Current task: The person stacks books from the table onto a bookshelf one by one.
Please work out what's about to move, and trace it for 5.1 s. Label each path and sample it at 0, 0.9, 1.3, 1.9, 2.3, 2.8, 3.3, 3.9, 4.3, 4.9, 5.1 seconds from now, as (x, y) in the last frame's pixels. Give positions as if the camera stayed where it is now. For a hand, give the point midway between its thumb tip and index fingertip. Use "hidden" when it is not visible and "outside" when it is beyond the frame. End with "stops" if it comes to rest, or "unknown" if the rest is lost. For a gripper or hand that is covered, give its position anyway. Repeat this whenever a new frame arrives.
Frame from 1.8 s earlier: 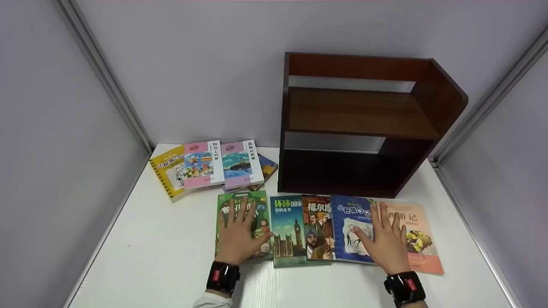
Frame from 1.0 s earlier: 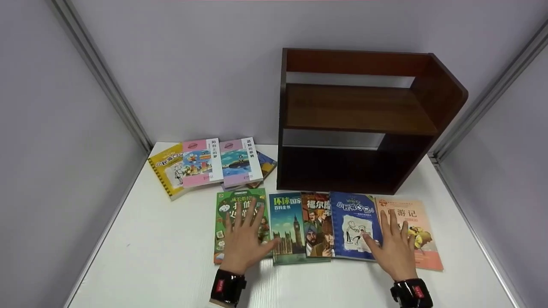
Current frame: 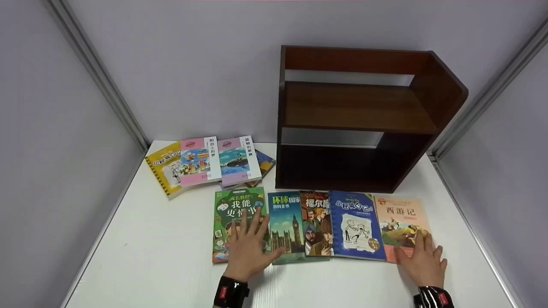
orange Journey to the West book: (407, 230) (406, 230) (406, 230) (410, 233) (413, 231) (424, 211) (387, 209) (337, 238) (327, 252) (332, 249) (333, 247)
right hand: (406, 240) (413, 243) (416, 243) (421, 250) (425, 248) (438, 232) (409, 230) (370, 246) (357, 253) (365, 241) (374, 235)

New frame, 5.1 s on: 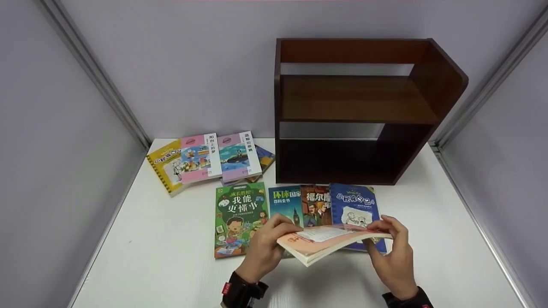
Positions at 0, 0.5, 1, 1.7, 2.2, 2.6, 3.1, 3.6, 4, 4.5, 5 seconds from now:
orange Journey to the West book: (330, 240) (333, 223) (324, 211) (323, 208) (328, 200) (330, 190) (335, 169) (343, 149) (347, 132) (347, 119) (345, 111)
left hand: (297, 232) (294, 227) (284, 216) (284, 210) (289, 207) (292, 202) (295, 182) (306, 161) (313, 144) (317, 131) (316, 123)
right hand: (373, 227) (378, 223) (364, 226) (356, 229) (364, 221) (368, 211) (373, 190) (378, 167) (381, 149) (378, 132) (375, 124)

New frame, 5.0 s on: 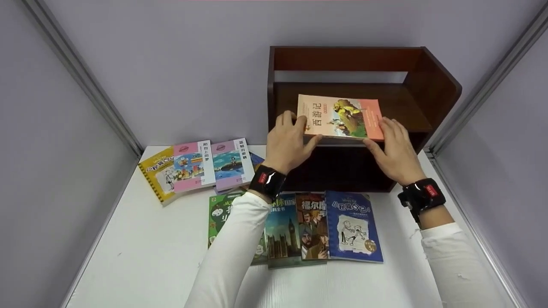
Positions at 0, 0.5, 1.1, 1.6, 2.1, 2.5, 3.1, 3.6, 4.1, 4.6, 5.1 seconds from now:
orange Journey to the West book: (340, 116) (338, 109) stops
left hand: (311, 128) (307, 124) (307, 118) (307, 118) (308, 121) (302, 135) (280, 166) (260, 204) (224, 226) (223, 235) (220, 225)
right hand: (370, 130) (370, 122) (373, 115) (372, 115) (378, 116) (375, 132) (357, 178) (336, 215) (327, 235) (325, 240) (324, 242)

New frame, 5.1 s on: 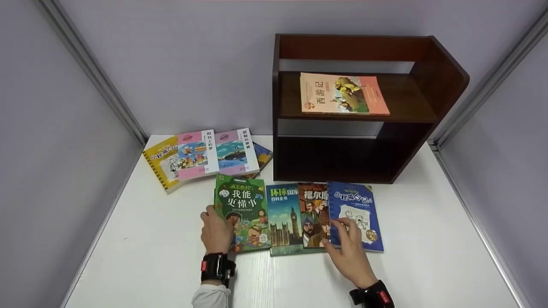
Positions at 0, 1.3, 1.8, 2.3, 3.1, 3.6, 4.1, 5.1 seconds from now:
green children's picture book: (241, 213) (289, 210) (308, 213) (309, 217) (322, 233) (319, 214) (323, 210) (333, 179)
left hand: (223, 212) (268, 206) (284, 211) (272, 199) (287, 211) (275, 202) (281, 199) (309, 186)
right hand: (326, 230) (319, 230) (328, 232) (339, 233) (365, 224) (356, 231) (353, 230) (362, 194)

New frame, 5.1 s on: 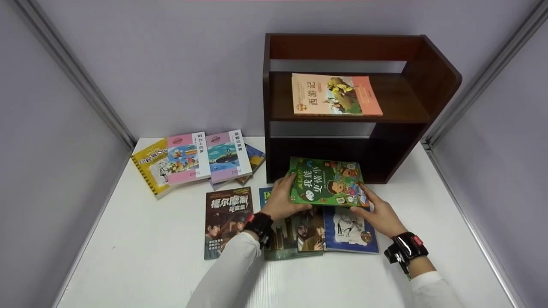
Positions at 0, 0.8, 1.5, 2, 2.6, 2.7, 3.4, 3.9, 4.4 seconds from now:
green children's picture book: (327, 181) (325, 174) (325, 163) stops
left hand: (302, 189) (299, 184) (291, 175) (292, 176) (289, 179) (289, 179) (289, 180) (292, 176) (293, 182)
right hand: (356, 196) (349, 188) (347, 179) (346, 174) (349, 179) (349, 179) (348, 175) (357, 172) (367, 175)

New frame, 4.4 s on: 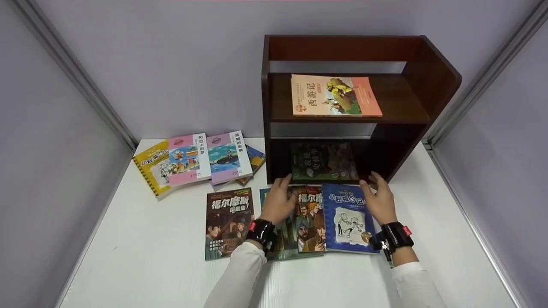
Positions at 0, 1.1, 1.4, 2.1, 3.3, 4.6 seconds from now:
blue Diary of a Wimpy Kid book: (348, 218) (348, 218) (348, 218) (340, 221) (330, 207) (325, 227)
left hand: (293, 182) (326, 234) (329, 233) (322, 223) (301, 215) (294, 212)
right hand: (367, 176) (370, 223) (368, 224) (357, 228) (348, 226) (356, 224)

